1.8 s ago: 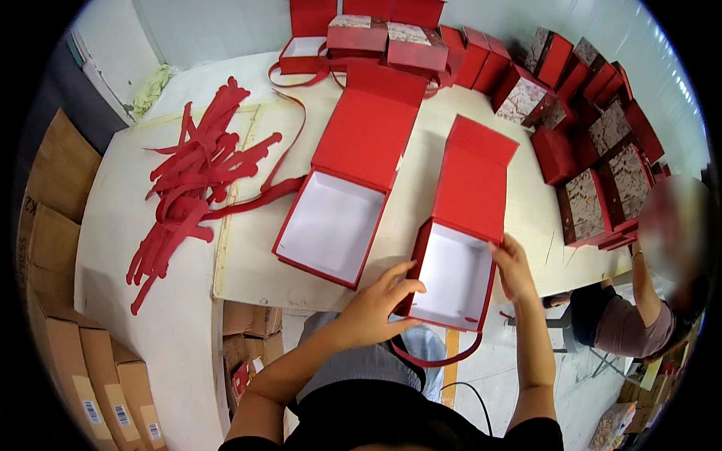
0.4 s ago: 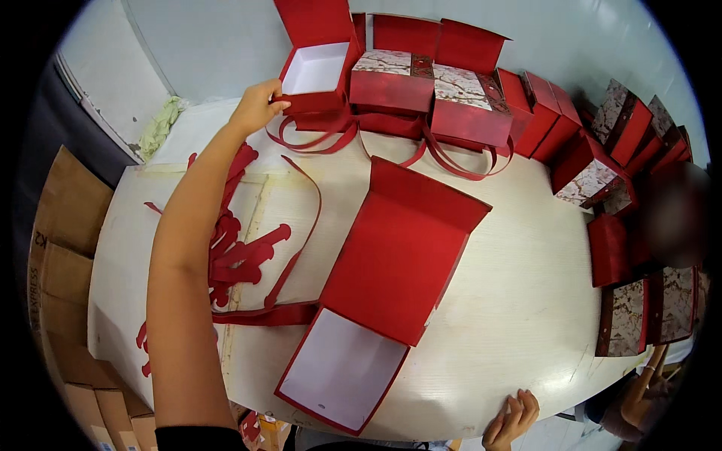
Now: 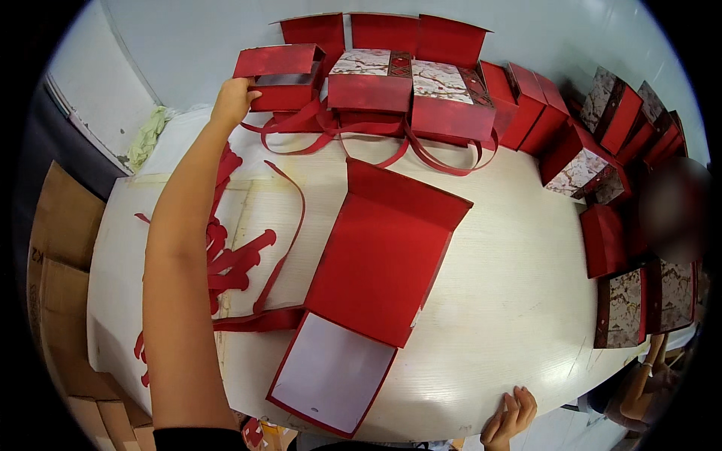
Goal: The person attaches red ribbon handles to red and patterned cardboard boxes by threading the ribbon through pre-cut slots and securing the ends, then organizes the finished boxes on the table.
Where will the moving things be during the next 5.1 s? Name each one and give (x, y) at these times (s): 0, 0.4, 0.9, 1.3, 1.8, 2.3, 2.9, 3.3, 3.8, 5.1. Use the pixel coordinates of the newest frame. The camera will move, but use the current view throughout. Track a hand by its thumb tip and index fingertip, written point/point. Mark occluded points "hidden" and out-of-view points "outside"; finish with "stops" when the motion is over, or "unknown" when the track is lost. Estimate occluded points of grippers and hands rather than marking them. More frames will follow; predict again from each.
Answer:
red gift box with blossom lid: (282, 77) (290, 91) (290, 91) (290, 91) hidden hidden hidden hidden hidden hidden
red gift box with blossom lid: (350, 336) (350, 336) (344, 339) (418, 368) (440, 362) (439, 367) (425, 398) stops
red ribbon handle: (259, 322) (259, 322) (259, 322) (259, 322) (259, 322) (293, 338) (203, 283) (287, 384) outside outside
left hand: (259, 94)/(255, 87) (262, 113)/(249, 98) (306, 297)/(307, 268) (387, 384)/(381, 356) (317, 366)/(310, 350) (315, 355)/(306, 337) (169, 291)/(182, 284) unknown
right hand: (502, 406)/(508, 394) (501, 415)/(509, 399) (445, 397)/(450, 379) (462, 365)/(476, 321) (476, 367)/(492, 330) (474, 370)/(491, 339) (492, 392)/(517, 377) outside/(415, 444) outside outside

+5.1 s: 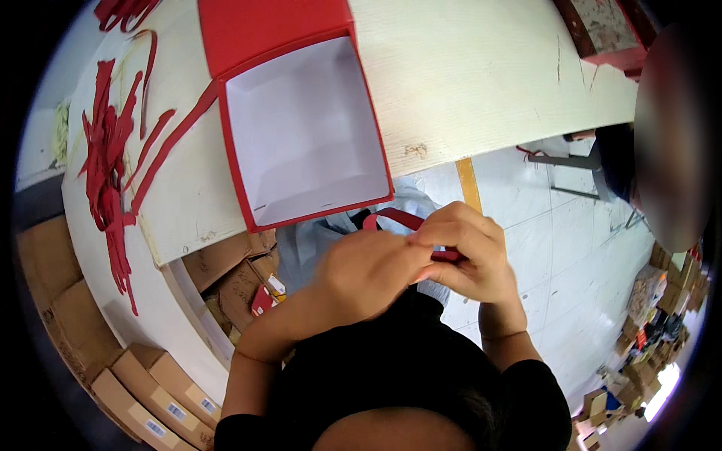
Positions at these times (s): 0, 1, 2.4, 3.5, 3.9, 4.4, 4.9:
red ribbon handle: (412, 223) (400, 206) (388, 212) (399, 195) (422, 198) (432, 221) (374, 209)
left hand: (420, 265)/(426, 251) (347, 188)/(348, 159) (345, 190)/(346, 178) (347, 181)/(350, 172) (351, 184)/(346, 173) (357, 219)/(372, 184) (324, 227)/(329, 197)
right hand: (409, 268)/(417, 243) (391, 190)/(391, 182) (360, 230)/(358, 188) (362, 217)/(360, 179) (405, 209)/(408, 151) (429, 228)/(449, 233) (347, 262)/(352, 212)

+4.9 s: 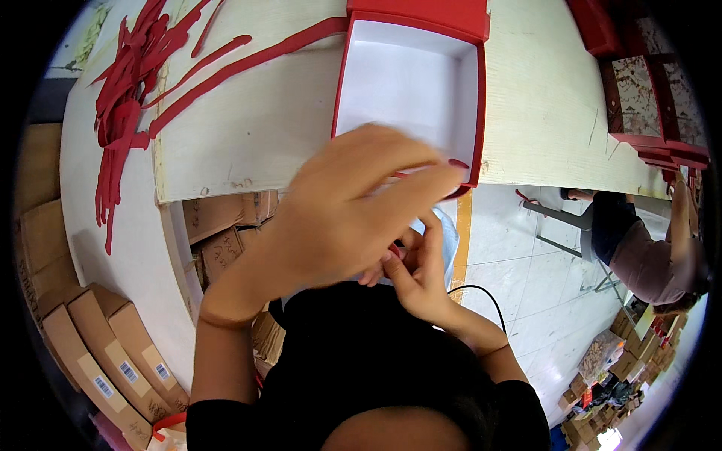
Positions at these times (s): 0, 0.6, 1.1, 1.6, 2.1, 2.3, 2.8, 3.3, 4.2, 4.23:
red gift box with blossom lid: (411, 85) (411, 85) (411, 85) (405, 88) (408, 92) (407, 93) stops
red ribbon handle: (434, 203) (425, 201) (384, 244) (380, 246) (379, 264) (378, 262) (385, 261) (394, 259) stops
left hand: (410, 203)/(434, 176) (395, 274)/(397, 270) (349, 229)/(308, 169) (372, 196)/(353, 186) (370, 191)/(365, 177) (369, 192)/(366, 178) (364, 200)/(367, 181) (358, 185)/(347, 179) (352, 191)/(363, 165) (352, 191)/(365, 167)
right hand: (382, 249)/(399, 202) (423, 201)/(414, 222) (436, 233)/(471, 219) (390, 186)/(403, 180) (402, 213)/(434, 203) (398, 213)/(429, 202) (393, 208)/(411, 197) (405, 187)/(400, 170) (378, 178)/(373, 169) (379, 177)/(375, 169)

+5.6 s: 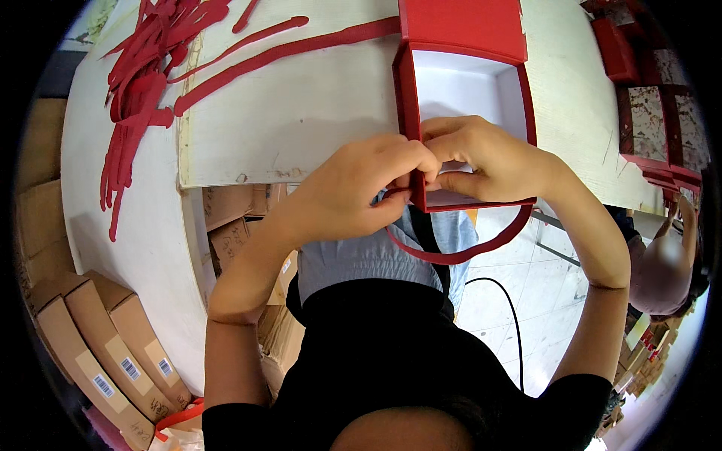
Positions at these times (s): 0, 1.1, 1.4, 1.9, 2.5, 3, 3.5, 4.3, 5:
red gift box with blossom lid: (465, 107) (454, 105) (456, 103) (464, 120) (446, 128) (461, 49) hidden hidden hidden
red ribbon handle: (457, 258) (426, 261) (429, 257) (430, 248) (429, 250) (419, 217) outside outside outside
left hand: (400, 195)/(421, 181) (398, 219)/(397, 182) (397, 214)/(395, 176) (394, 198)/(389, 142) (372, 228)/(360, 117) (415, 135)/(373, 31) unknown
right hand: (430, 188)/(429, 179) (544, 94)/(533, 70) (515, 48)/(501, 33) (517, 98)/(514, 60) (538, 161)/(523, 102) (559, 128)/(565, 54) (500, 9)/outside (483, 12)/(482, 7) (654, 122)/(674, 132)

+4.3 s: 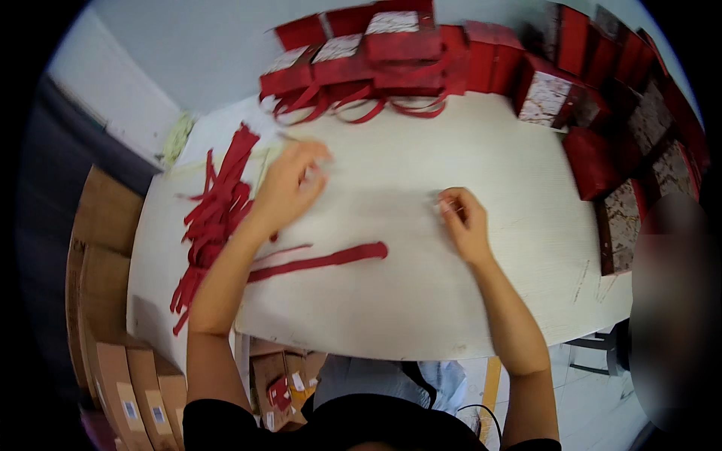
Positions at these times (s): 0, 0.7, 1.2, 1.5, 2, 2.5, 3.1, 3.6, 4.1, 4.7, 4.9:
red gift box with blossom lid: (671, 175) (671, 175) (677, 193) (676, 182) (663, 161) (457, 272) (386, 309) (401, 304) (389, 310) (398, 290) (398, 290)
left hand: (320, 172)/(323, 151) (280, 294)/(278, 273) (278, 289)/(276, 273) (278, 290)/(277, 273) (286, 292)/(283, 275) (302, 314)/(293, 294) (361, 344)/(336, 324) (365, 333)/(349, 343) (374, 352)/(367, 352) (338, 339)/(330, 317) (281, 267)/(268, 248)
right hand: (442, 205)/(442, 198) (627, 223)/(650, 219) (671, 210)/(693, 232) (669, 194)/(690, 216) (671, 178)/(687, 194) (517, 234)/(506, 220) (458, 335)/(466, 336) (455, 339)/(453, 356) (524, 265)/(506, 195) (438, 297)/(440, 270) (427, 361)/(430, 346)

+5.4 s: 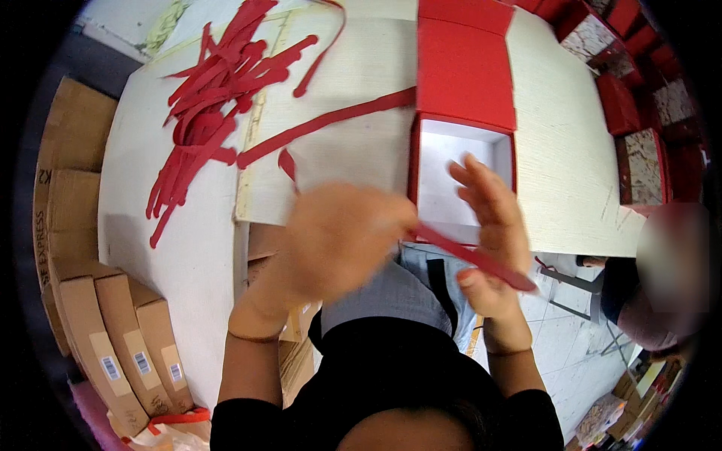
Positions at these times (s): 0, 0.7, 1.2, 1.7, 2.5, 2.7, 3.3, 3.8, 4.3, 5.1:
red gift box with blossom lid: (464, 152) (464, 152) (441, 162) (439, 165) (438, 164) (440, 164) (444, 165) (447, 164) stops
red ribbon handle: (412, 228) (507, 327) (492, 311) (482, 308) (481, 284) (486, 282) (478, 289) (484, 292) (490, 289) (505, 260)
left hand: (383, 228)/(399, 211) (459, 281)/(463, 273) (471, 230)/(468, 228) (464, 234)/(470, 229) (463, 239)/(471, 228) (470, 239)/(470, 230) (464, 230)/(465, 230) (465, 227)/(465, 230) (474, 231)/(472, 227) (475, 242)/(473, 225)
right hand: (469, 258)/(467, 213) (522, 256)/(516, 248) (490, 241)/(491, 237) (488, 244)/(483, 241) (492, 249)/(490, 235) (491, 246)/(489, 237) (451, 252)/(477, 232) (458, 254)/(481, 239) (461, 254)/(499, 219) (497, 256)/(519, 228)

